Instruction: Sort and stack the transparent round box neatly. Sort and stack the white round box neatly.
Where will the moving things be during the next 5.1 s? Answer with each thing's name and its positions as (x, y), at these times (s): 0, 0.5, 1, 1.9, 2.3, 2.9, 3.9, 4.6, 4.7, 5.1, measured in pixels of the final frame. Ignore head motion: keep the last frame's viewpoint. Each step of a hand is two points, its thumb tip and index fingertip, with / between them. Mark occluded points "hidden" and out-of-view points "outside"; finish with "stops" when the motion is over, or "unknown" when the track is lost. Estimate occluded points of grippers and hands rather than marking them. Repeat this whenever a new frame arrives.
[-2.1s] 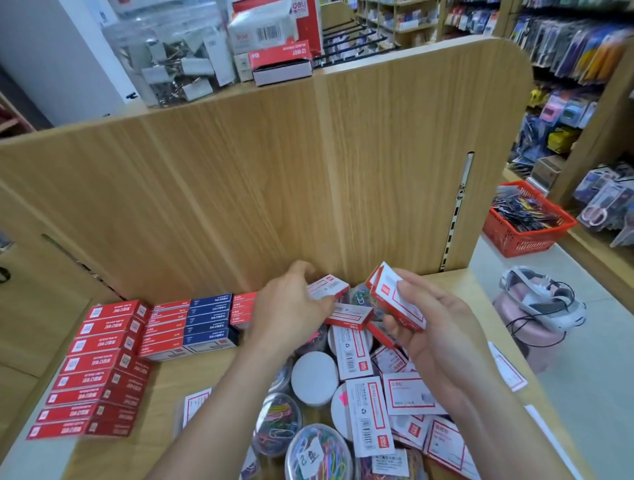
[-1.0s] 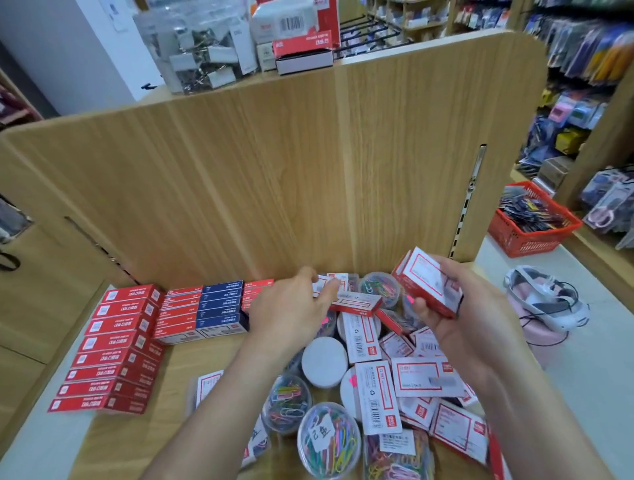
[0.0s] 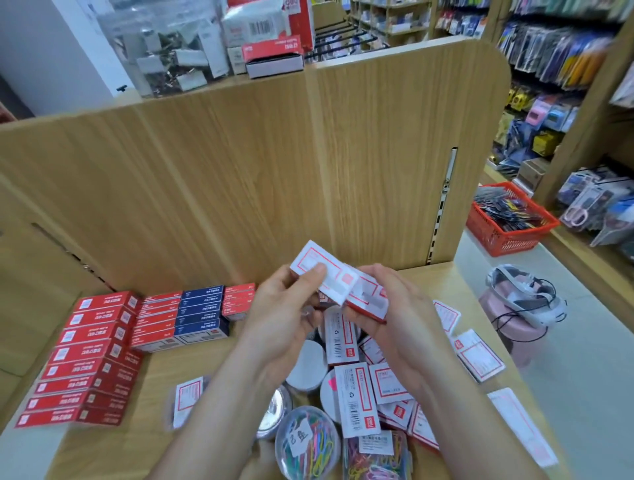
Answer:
bunch of small red-and-white staple boxes: (363, 295) (317, 305) (202, 366) (66, 449) (127, 372) (149, 360) (146, 365) stops
small clear rectangular case with label: (186, 402) (186, 402) (186, 402) (186, 402) (186, 402) (186, 402) (168, 409) outside outside outside
clear rectangular case of paper clips: (232, 447) (232, 447) (232, 447) (232, 447) (232, 447) (232, 447) hidden (203, 467) (200, 470) (210, 464)
left hand: (327, 270)/(329, 269) (350, 323)/(320, 233) (245, 430)/(210, 342) outside/(20, 408) (78, 445)/(16, 377) (41, 353)/(36, 323) (70, 432)/(100, 403) outside/(183, 436) outside/(188, 448) outside/(193, 440)
right hand: (368, 269)/(348, 273) (327, 293)/(296, 276) (202, 383)/(183, 333) outside/(50, 428) (114, 410)/(117, 368) (142, 379)/(137, 341) (158, 422)/(183, 368) outside/(164, 447) outside/(160, 458) (302, 460)/(315, 400)

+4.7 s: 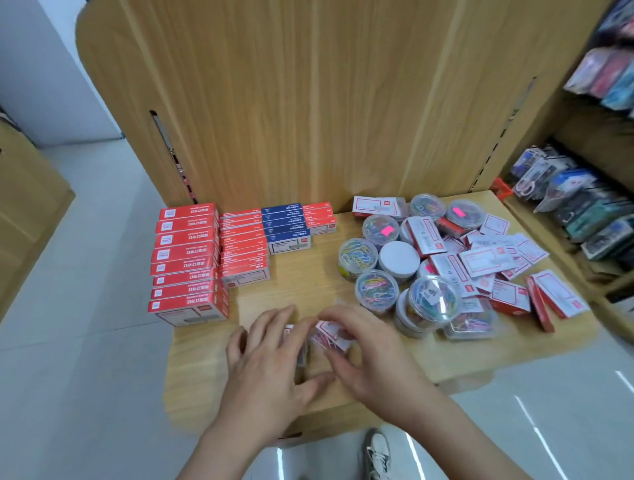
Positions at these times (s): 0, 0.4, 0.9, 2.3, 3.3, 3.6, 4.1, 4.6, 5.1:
transparent round tub of paper clips: (427, 208) (427, 208) (427, 208) (494, 195) (497, 196) (494, 195) (488, 195) (497, 194) (490, 195)
transparent round tub with pink sticker: (464, 216) (464, 216) (464, 216) (465, 215) (499, 176) (498, 177) (492, 177) (503, 176) (495, 177)
small clear rectangular case with label: (295, 346) (272, 341) hidden hidden hidden hidden hidden hidden hidden
clear rectangular case with red-and-white label: hidden hidden (396, 204) (396, 204) (396, 204) (400, 202) (406, 200) (462, 181) (412, 203)
left hand: (330, 380)/(314, 324) (356, 338)/(358, 294) (366, 216)/(399, 191) (486, 217)/(458, 203) (500, 190)/(502, 165) (460, 168)/(459, 169) (421, 199)/(394, 199) (482, 183)/(453, 172) (420, 194)/(405, 201)
right hand: (327, 349)/(316, 318) (456, 296)/(461, 255) (459, 215)/(447, 193) (488, 212)/(494, 181) (493, 203)/(498, 165) (487, 207)/(499, 159) (481, 204)/(491, 164) (492, 202)/(507, 157) (484, 201)/(503, 157)

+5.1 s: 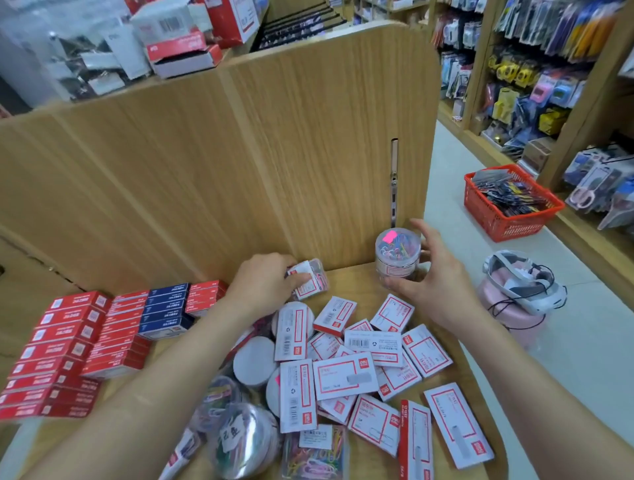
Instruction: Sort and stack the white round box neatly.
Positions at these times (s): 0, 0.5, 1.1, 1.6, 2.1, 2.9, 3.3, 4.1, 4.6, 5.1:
handful of small red-and-white staple boxes: hidden hidden (372, 329) (279, 320) (244, 335) (262, 279) (251, 292) (241, 294) (233, 286) (235, 321)
clear rectangular case with red-and-white label: (308, 278) (295, 280) (295, 280) (295, 280) (295, 280) hidden hidden hidden hidden hidden
left hand: (308, 271)/(296, 278) (339, 313)/(324, 300) (289, 298)/(288, 287) (241, 336)/(221, 329) (225, 349)/(229, 298) (162, 315)/(200, 297) (199, 324)/(221, 317) (207, 313)/(212, 298) (209, 304)/(217, 291) (225, 290)/(225, 287)
right hand: (382, 279)/(406, 222) (373, 296)/(366, 282) (380, 344)/(362, 310) (278, 339)/(274, 311) (243, 362)/(237, 324) (266, 279)/(255, 277) (243, 297)/(239, 292) (238, 300)/(228, 279) (240, 265)/(231, 263) (226, 266)/(202, 293)

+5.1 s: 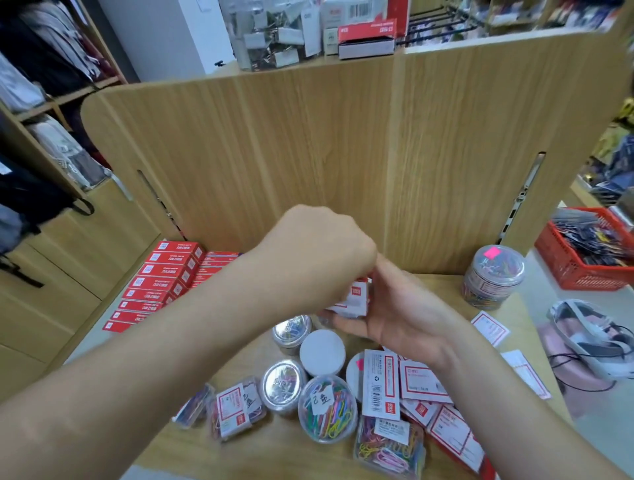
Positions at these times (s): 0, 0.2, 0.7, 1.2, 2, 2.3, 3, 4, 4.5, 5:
handful of small red-and-white staple boxes: (351, 297) (360, 287) (360, 280) (360, 289) (375, 280) (380, 279) (357, 288) (206, 345) (211, 338) (198, 329)
left hand: (346, 265)/(347, 263) (357, 265)/(370, 257) (340, 250)/(340, 263) (350, 267)/(338, 271) (339, 257)/(364, 223) (397, 301)/(396, 235) (336, 321)/(357, 262) (118, 358)/(116, 321) (157, 351)/(138, 296) (152, 341)/(113, 285)
right hand: (354, 243)/(321, 263) (364, 258)/(335, 266) (355, 287)/(340, 248) (365, 259)/(356, 281) (376, 254)/(367, 261) (396, 234)/(355, 253) (326, 325)/(326, 251) (184, 366)/(194, 327) (201, 352)/(220, 313) (190, 340)/(203, 299)

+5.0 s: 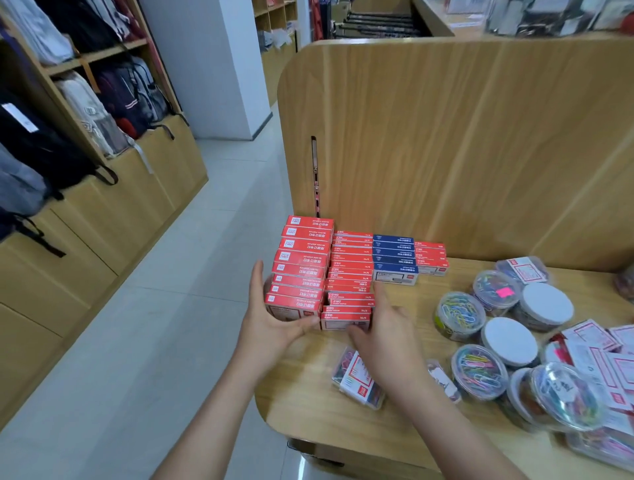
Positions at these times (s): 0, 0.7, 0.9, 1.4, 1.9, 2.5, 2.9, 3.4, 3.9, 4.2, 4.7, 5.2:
transparent round tub with pink sticker: (496, 291) (496, 291) (496, 291) (496, 291) (496, 291) (496, 291) (495, 290) hidden hidden hidden (481, 288) (589, 242)
white-lidded round box: (544, 306) (544, 306) (544, 306) (544, 306) (544, 306) (544, 306) (537, 308) (531, 318) (531, 318) (547, 298) (470, 283) (452, 313)
left hand: (323, 319)/(268, 258) (315, 322)/(290, 269) (314, 326)/(289, 268) (310, 323)/(294, 272) (318, 295)/(284, 236) (500, 301)/(500, 292) (508, 304)/(512, 280) (559, 288)/(545, 268) (576, 306)/(559, 280) (565, 311)/(562, 277) (497, 298)/(491, 278) (472, 342)/(473, 304)
right hand: (349, 320)/(360, 279) (344, 318)/(349, 274) (347, 316)/(353, 276) (348, 307)/(352, 274) (393, 298)/(407, 247) (592, 306)/(571, 262) (535, 321)/(540, 288) outside (623, 299)/outside (629, 294)/outside (498, 300)/(486, 269) (583, 266)/(601, 223)

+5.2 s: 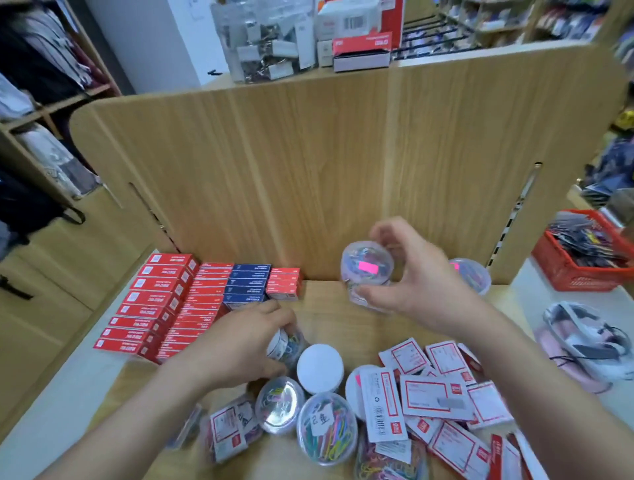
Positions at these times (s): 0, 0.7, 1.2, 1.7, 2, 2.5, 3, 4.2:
transparent round tub of paper clips: (460, 304) (460, 303) (473, 302) (462, 304) (466, 299) (507, 296) (510, 296) (514, 303)
transparent round tub with pink sticker: (470, 276) (468, 285) (479, 282) (468, 285) (468, 283) (512, 279) (513, 279) (521, 281)
transparent round tub with pink sticker: (367, 265) (475, 262) (481, 263) (470, 265) (468, 264) (514, 258) (514, 258) (527, 258)
transparent round tub of colourful paper clips: (287, 345) (470, 241) (480, 238) (471, 240) (467, 239) (517, 233) (516, 232) (531, 231)
white-lidded round box: (275, 342) (449, 230) (427, 232) (383, 289) (362, 315) stops
left hand: (287, 371)/(296, 331) (460, 268)/(469, 220) (441, 264)/(442, 225) (400, 316)/(386, 290) (474, 320)/(452, 278) (506, 308)/(488, 288) (503, 294)/(477, 262) (382, 303)/(364, 284)
right hand: (355, 291)/(367, 246) (446, 292)/(474, 238) (449, 271)/(496, 206) (465, 295)/(495, 242) (471, 310)/(473, 276) (510, 302)/(519, 264) (506, 298)/(508, 272) (491, 326)/(486, 288)

